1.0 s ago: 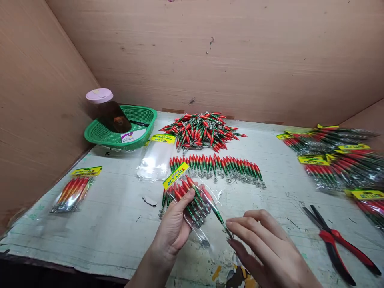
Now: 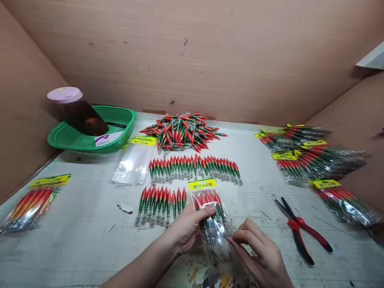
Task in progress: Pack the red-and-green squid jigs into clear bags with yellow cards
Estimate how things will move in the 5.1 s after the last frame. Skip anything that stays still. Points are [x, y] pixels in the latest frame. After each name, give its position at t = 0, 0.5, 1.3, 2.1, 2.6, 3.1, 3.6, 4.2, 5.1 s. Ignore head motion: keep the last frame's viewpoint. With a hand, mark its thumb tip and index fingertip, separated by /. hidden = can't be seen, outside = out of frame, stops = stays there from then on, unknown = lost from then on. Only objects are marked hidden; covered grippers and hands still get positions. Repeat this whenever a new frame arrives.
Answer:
clear bag with yellow card: [210, 213] [217, 214] [215, 214] [217, 212] [220, 214] [220, 216] [221, 215] [218, 215] [220, 218]
red-and-green squid jig: [220, 206] [226, 213] [224, 212] [226, 213] [229, 214] [228, 217] stops
left hand: [219, 207]/[218, 201] [219, 237]/[206, 217] [218, 235]/[204, 217] [210, 248]/[212, 249] [211, 244]/[211, 247] [209, 243]/[209, 248] [220, 265]/[228, 223] [212, 244]/[228, 216] [211, 252]/[214, 252]
right hand: [234, 238]/[232, 244] [221, 247]/[218, 251] [248, 255]/[248, 265] [241, 260]/[228, 254] [243, 259]/[232, 254] [243, 262]/[230, 256] [239, 268]/[234, 261] [227, 243]/[220, 231] [244, 267]/[230, 257]

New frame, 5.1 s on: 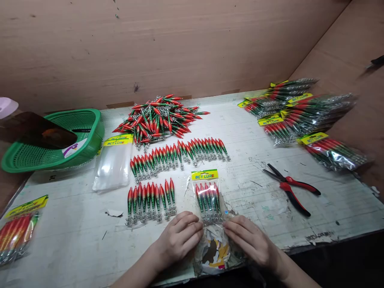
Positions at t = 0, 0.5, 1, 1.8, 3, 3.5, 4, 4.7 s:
clear bag with yellow card: [208, 199] [210, 199] [210, 199] [207, 200] [285, 122] [280, 122] [284, 121] [267, 127]
left hand: [201, 234]/[205, 232] [198, 228]/[202, 232] [196, 223]/[200, 228] [195, 214]/[198, 219] unknown
right hand: [234, 239]/[222, 232] [232, 227]/[225, 228] [230, 222]/[226, 227] [222, 207]/[225, 220] [272, 127]/[280, 125] [267, 131]/[276, 126] [274, 133]/[276, 129] [192, 201]/[186, 195]

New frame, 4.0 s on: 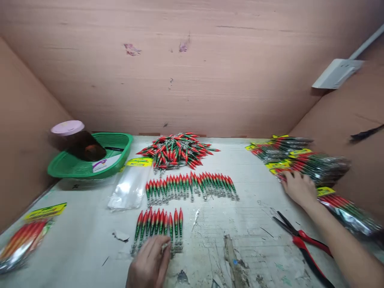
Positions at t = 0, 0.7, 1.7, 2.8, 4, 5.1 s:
clear bag with yellow card: [288, 170] [276, 176] stops
clear bag with yellow card: [131, 184] [129, 182] [161, 211] [168, 210] [164, 226] [158, 223]
red-and-green squid jig: [181, 225] [181, 225] [171, 239] [167, 210] [164, 229] [155, 226]
red-and-green squid jig: [176, 226] [176, 226] hidden hidden hidden [180, 251]
left hand: [161, 238]/[162, 230] [114, 185]/[113, 188] [159, 202]/[157, 205] [168, 221]/[180, 211] [164, 220]/[166, 213] [150, 208]/[160, 201]
right hand: [280, 179]/[282, 176] [201, 238]/[196, 230] [171, 276]/[167, 267] [190, 246]/[173, 234] [186, 245]/[175, 241] [195, 279]/[185, 279]

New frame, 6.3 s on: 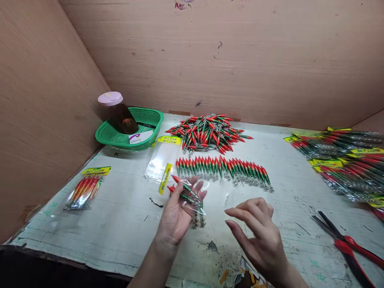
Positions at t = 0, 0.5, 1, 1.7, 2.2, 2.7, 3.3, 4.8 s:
clear bag with yellow card: [185, 194] [177, 193] [196, 198] [177, 194] [177, 194] [196, 200] [186, 199] [195, 198]
red-and-green squid jig: [183, 197] [173, 196] [188, 204] [173, 196] [173, 198] [192, 205] [182, 203] [187, 207]
red-and-green squid jig: [187, 189] [176, 190] [194, 198] [175, 192] [175, 193] [196, 202] [185, 200] [192, 204]
red-and-green squid jig: hidden [217, 203] [215, 203] [178, 188] [178, 189] [200, 198] [189, 196] [196, 200]
red-and-green squid jig: hidden hidden hidden hidden [229, 205] [211, 198] [193, 191] [201, 197]
red-and-green squid jig: hidden [195, 206] [195, 206] [195, 206] hidden hidden hidden [210, 195]
left hand: [182, 182]/[188, 179] [172, 180]/[178, 175] [194, 184]/[200, 180] [174, 183]/[178, 174] [175, 184]/[179, 177] [198, 188]/[201, 183] [184, 187]/[189, 180] [199, 190]/[200, 185]
right hand: [229, 214]/[226, 213] [226, 220]/[221, 219] [233, 220]/[224, 218] [221, 211]/[216, 207] [239, 230]/[236, 224] [239, 220]/[229, 213] [232, 207]/[235, 209] [238, 219]/[224, 219]

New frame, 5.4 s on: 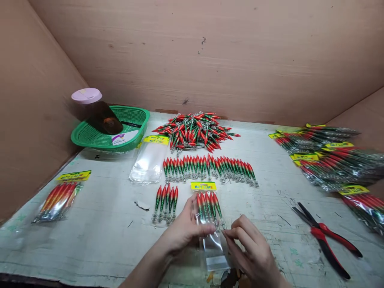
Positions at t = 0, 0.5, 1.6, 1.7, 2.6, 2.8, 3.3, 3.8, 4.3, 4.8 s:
clear bag with yellow card: [208, 214] [214, 206] [212, 209] [212, 208] stops
red-and-green squid jig: [199, 210] [206, 207] [204, 208] [204, 208] [204, 208] [204, 206] hidden hidden hidden hidden
red-and-green squid jig: [203, 209] [211, 207] [208, 208] [208, 207] [208, 207] [209, 206] hidden hidden hidden hidden
left hand: [216, 228]/[200, 192] [206, 232]/[195, 206] [202, 232]/[192, 211] [202, 235]/[196, 212] [192, 234]/[211, 221] [198, 243]/[215, 247] [210, 233]/[224, 211] [209, 229]/[223, 211] [209, 232]/[224, 209] [216, 231]/[225, 211]
right hand: [231, 231]/[225, 238] [224, 231]/[223, 239] [288, 241]/[286, 242] unknown

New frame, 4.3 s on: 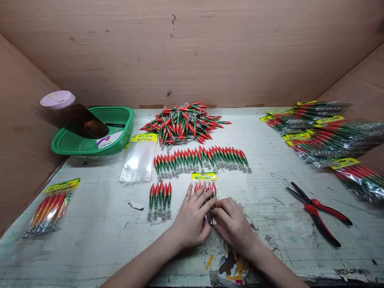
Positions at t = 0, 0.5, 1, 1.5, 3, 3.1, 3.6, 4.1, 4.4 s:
clear bag with yellow card: [205, 197] [205, 197] [205, 196] [206, 198] [207, 204] [207, 205] [210, 208] [215, 207] [214, 207]
red-and-green squid jig: hidden hidden hidden [197, 199] [199, 203] [199, 204] [201, 207] [208, 206] [206, 206]
red-and-green squid jig: hidden hidden hidden [202, 198] [203, 202] [203, 203] [206, 206] [212, 205] [210, 205]
red-and-green squid jig: hidden hidden hidden [206, 198] [208, 202] [208, 203] [210, 206] [215, 204] [214, 205]
red-and-green squid jig: hidden hidden hidden [210, 197] [212, 202] [212, 203] [214, 206] [218, 204] [218, 205]
red-and-green squid jig: hidden hidden hidden [214, 197] [216, 203] [216, 204] [218, 207] [221, 203] [222, 205]
left hand: [204, 223]/[218, 199] [211, 221]/[219, 201] [213, 221]/[219, 200] [198, 234]/[205, 233] [191, 228]/[197, 236] [192, 228]/[197, 236] [194, 231]/[200, 238] [187, 220]/[189, 227] [207, 237]/[204, 223]
right hand: [217, 216]/[213, 217] [220, 218]/[213, 217] [218, 216]/[212, 217] [230, 240]/[220, 235] [228, 237]/[221, 239] [228, 238]/[220, 238] [231, 241]/[223, 245] [233, 225]/[231, 234] [232, 226]/[230, 233]

